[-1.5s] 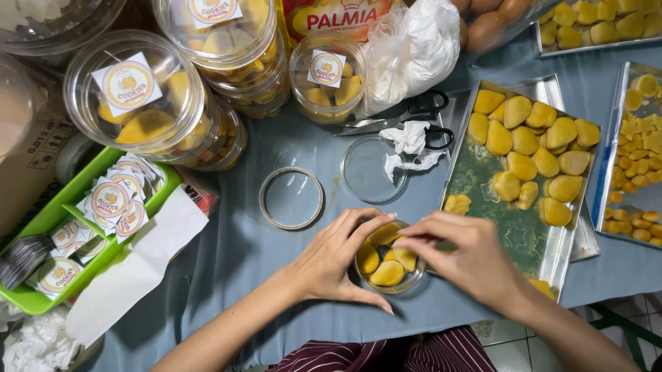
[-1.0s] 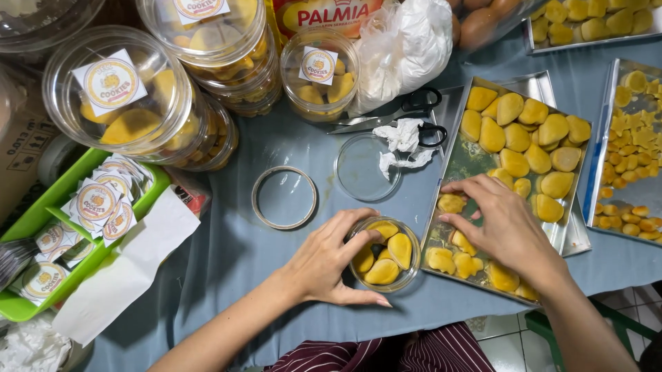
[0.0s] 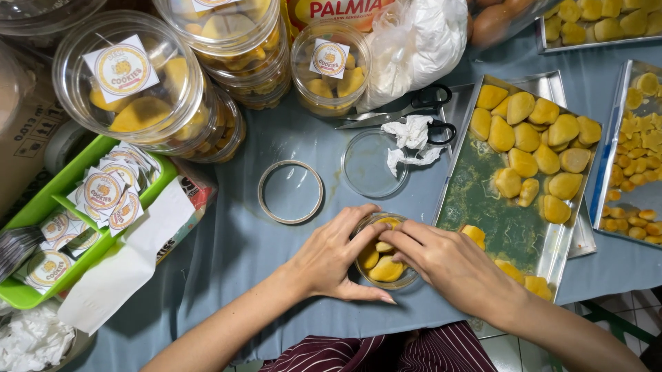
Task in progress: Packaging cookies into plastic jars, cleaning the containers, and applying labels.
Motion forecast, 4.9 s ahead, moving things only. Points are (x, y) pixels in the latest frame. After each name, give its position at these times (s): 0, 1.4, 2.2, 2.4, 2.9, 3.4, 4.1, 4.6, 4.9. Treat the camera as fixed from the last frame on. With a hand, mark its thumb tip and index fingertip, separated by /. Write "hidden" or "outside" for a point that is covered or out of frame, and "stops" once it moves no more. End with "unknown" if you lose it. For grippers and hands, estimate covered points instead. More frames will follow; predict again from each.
crumpled white tissue: (411, 139) (411, 139) (411, 139) (411, 139) (411, 139) (403, 137) (465, 169) (504, 189) (508, 208)
clear round plastic lid: (375, 163) (375, 163) (375, 163) (375, 163) (375, 163) (375, 163) (375, 163) (373, 159) (472, 222)
left hand: (391, 301)/(385, 223) (396, 301)/(371, 247) (397, 295)/(364, 255) (395, 294)/(363, 255) (394, 293)/(366, 253) (398, 280)/(393, 244) (351, 205)/(366, 170) (368, 210)/(380, 114) (482, 326)/(503, 121)
right hand: (396, 259)/(381, 234) (396, 258)/(399, 261) (394, 253)/(395, 254) (398, 247)/(401, 258) (401, 247)/(403, 257) (400, 163)/(397, 151) (485, 175)/(485, 172) (516, 206)/(525, 190) (508, 238)/(514, 221)

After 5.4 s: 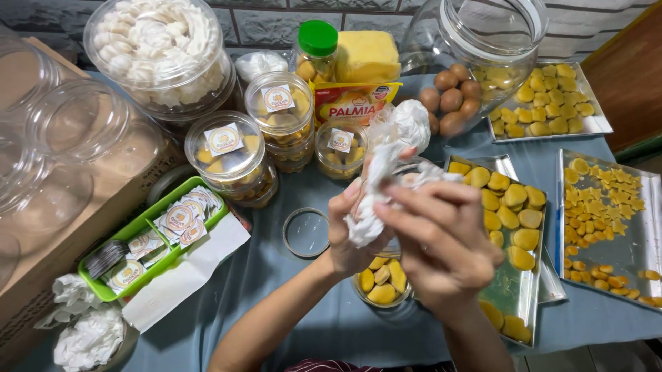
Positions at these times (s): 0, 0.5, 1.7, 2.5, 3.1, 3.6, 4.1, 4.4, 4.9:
crumpled white tissue: (372, 198) (395, 195) (413, 146) (363, 196) (343, 193) (352, 199) (368, 193) (365, 258) (363, 236)
clear round plastic lid: (398, 191) (360, 176) (384, 215) (368, 193) (360, 182) (371, 196) (359, 193) (352, 207) (364, 210)
left hand: (356, 185)/(405, 154) (303, 157)/(347, 129) (405, 275)/(368, 211) (319, 192)/(372, 119) (307, 169)/(358, 117) (332, 180)/(375, 133) (353, 213)/(363, 139) (341, 231)/(369, 162) (341, 224)/(384, 159)
right hand: (399, 221)/(389, 207) (398, 214)/(395, 203) (407, 195)/(400, 182) (360, 223)/(367, 197) (345, 242)/(334, 197) (368, 216)/(346, 195) (376, 194)/(373, 194) (353, 248)/(353, 235) (377, 243)/(370, 242)

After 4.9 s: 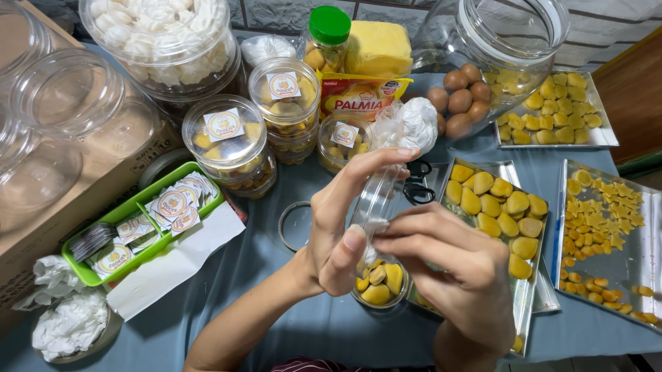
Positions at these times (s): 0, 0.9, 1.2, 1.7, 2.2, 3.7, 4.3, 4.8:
crumpled white tissue: (371, 240) (388, 297) (405, 333) (407, 338) (398, 301) (464, 184) (429, 188) (433, 182)
clear round plastic lid: (373, 212) (402, 281) (429, 318) (432, 316) (400, 270) (385, 199) (393, 209) (399, 238)
left hand: (354, 228)/(401, 160) outside/(445, 243) (395, 370)/(479, 288) (425, 329)/(480, 286) outside/(420, 220) (439, 269)/(416, 138) (440, 259)/(424, 150) (422, 291)/(445, 210)
right hand: (385, 248)/(377, 246) (406, 288)/(419, 281) (427, 314)/(425, 302) (427, 322)/(420, 313) (413, 304)/(415, 300) (470, 197)/(485, 182) (432, 194)/(435, 181) (444, 176)/(424, 164)

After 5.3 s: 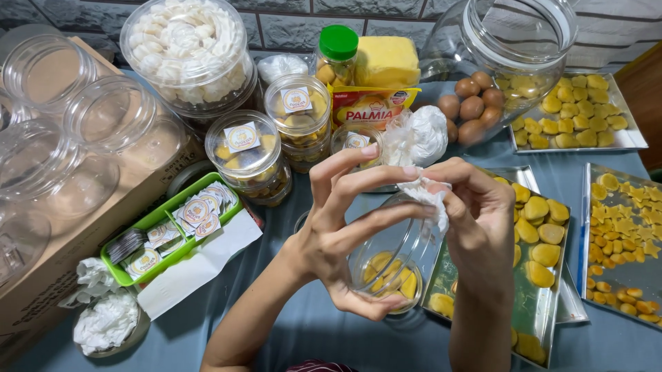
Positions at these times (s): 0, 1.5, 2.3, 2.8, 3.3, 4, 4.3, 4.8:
crumpled white tissue: (427, 196) (375, 224) (445, 201) (423, 183) (381, 206) (492, 202) (440, 187) (436, 182)
clear round plastic lid: (395, 251) (328, 230) (375, 204) (370, 194) (347, 204) (383, 206) (391, 216) (391, 211)
left hand: (403, 297)/(422, 207) (401, 282)/(287, 274) (391, 188)/(374, 152) (345, 188)/(366, 166) (305, 193)/(312, 170) (352, 186)/(375, 168) (365, 187)/(388, 173) (368, 203)/(390, 192)
right hand: (436, 187)/(421, 183) (395, 232)/(373, 211) (434, 196)/(447, 189) (414, 177)/(424, 175) (391, 213)/(379, 192) (523, 192)/(489, 198) (453, 189)/(429, 174) (423, 193)/(431, 173)

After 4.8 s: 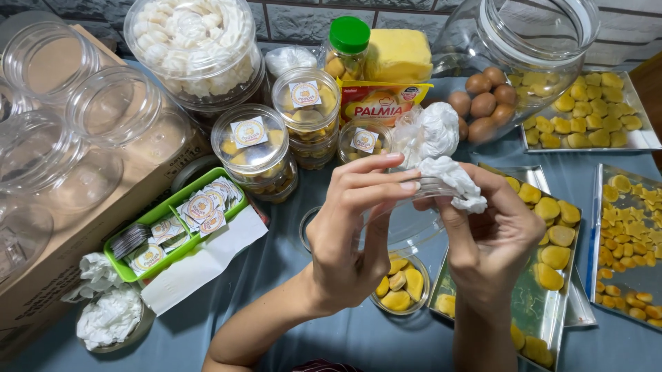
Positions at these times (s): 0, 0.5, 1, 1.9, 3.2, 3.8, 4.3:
crumpled white tissue: (451, 182) (432, 189) (431, 202) (429, 165) (447, 222) (373, 244) (359, 229)
clear round plastic lid: (407, 212) (406, 208) (404, 216) (393, 224) (368, 233) (380, 231) (365, 217)
left hand: (382, 203)/(406, 192) (350, 208)/(366, 197) (348, 227)/(350, 215) (341, 282)/(366, 229) (337, 310)/(393, 225) (333, 282)/(400, 214) (320, 249)/(379, 185)
right hand: (437, 192)/(445, 172) (404, 208)/(395, 200) (364, 233)/(395, 206) (422, 197)/(396, 219) (421, 227)/(447, 208) (388, 244)/(394, 246) (347, 299)/(374, 230)

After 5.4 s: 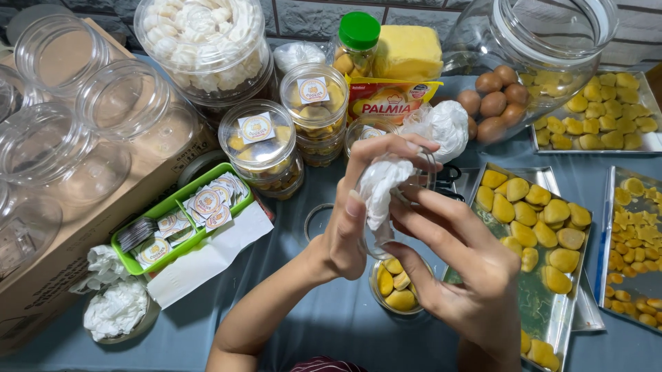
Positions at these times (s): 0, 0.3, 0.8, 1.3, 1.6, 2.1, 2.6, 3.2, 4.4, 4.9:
crumpled white tissue: (381, 191) (390, 185) (396, 188) (425, 174) (418, 164) (414, 185) (394, 171) (401, 172) (415, 186) (412, 223)
clear round plastic lid: (395, 204) (405, 205) (416, 214) (425, 215) (413, 211) (404, 212) (389, 203) (394, 206) (416, 229) (412, 247)
left hand: (353, 199)/(409, 158) (370, 195)/(418, 154) (383, 183)/(423, 159) (439, 265)/(447, 179) (428, 256)/(430, 178) (420, 221)/(436, 166) (394, 207)/(414, 149) (407, 206)/(416, 148) (441, 257)/(429, 174) (419, 250)/(438, 184)
right hand: (388, 239)/(392, 211) (400, 215)/(402, 210) (389, 214)/(402, 187) (436, 177)/(438, 195) (430, 188)/(422, 191) (422, 175)/(442, 183) (409, 185)/(402, 175) (420, 176)/(414, 173) (428, 251)/(426, 204) (426, 236)/(429, 237)

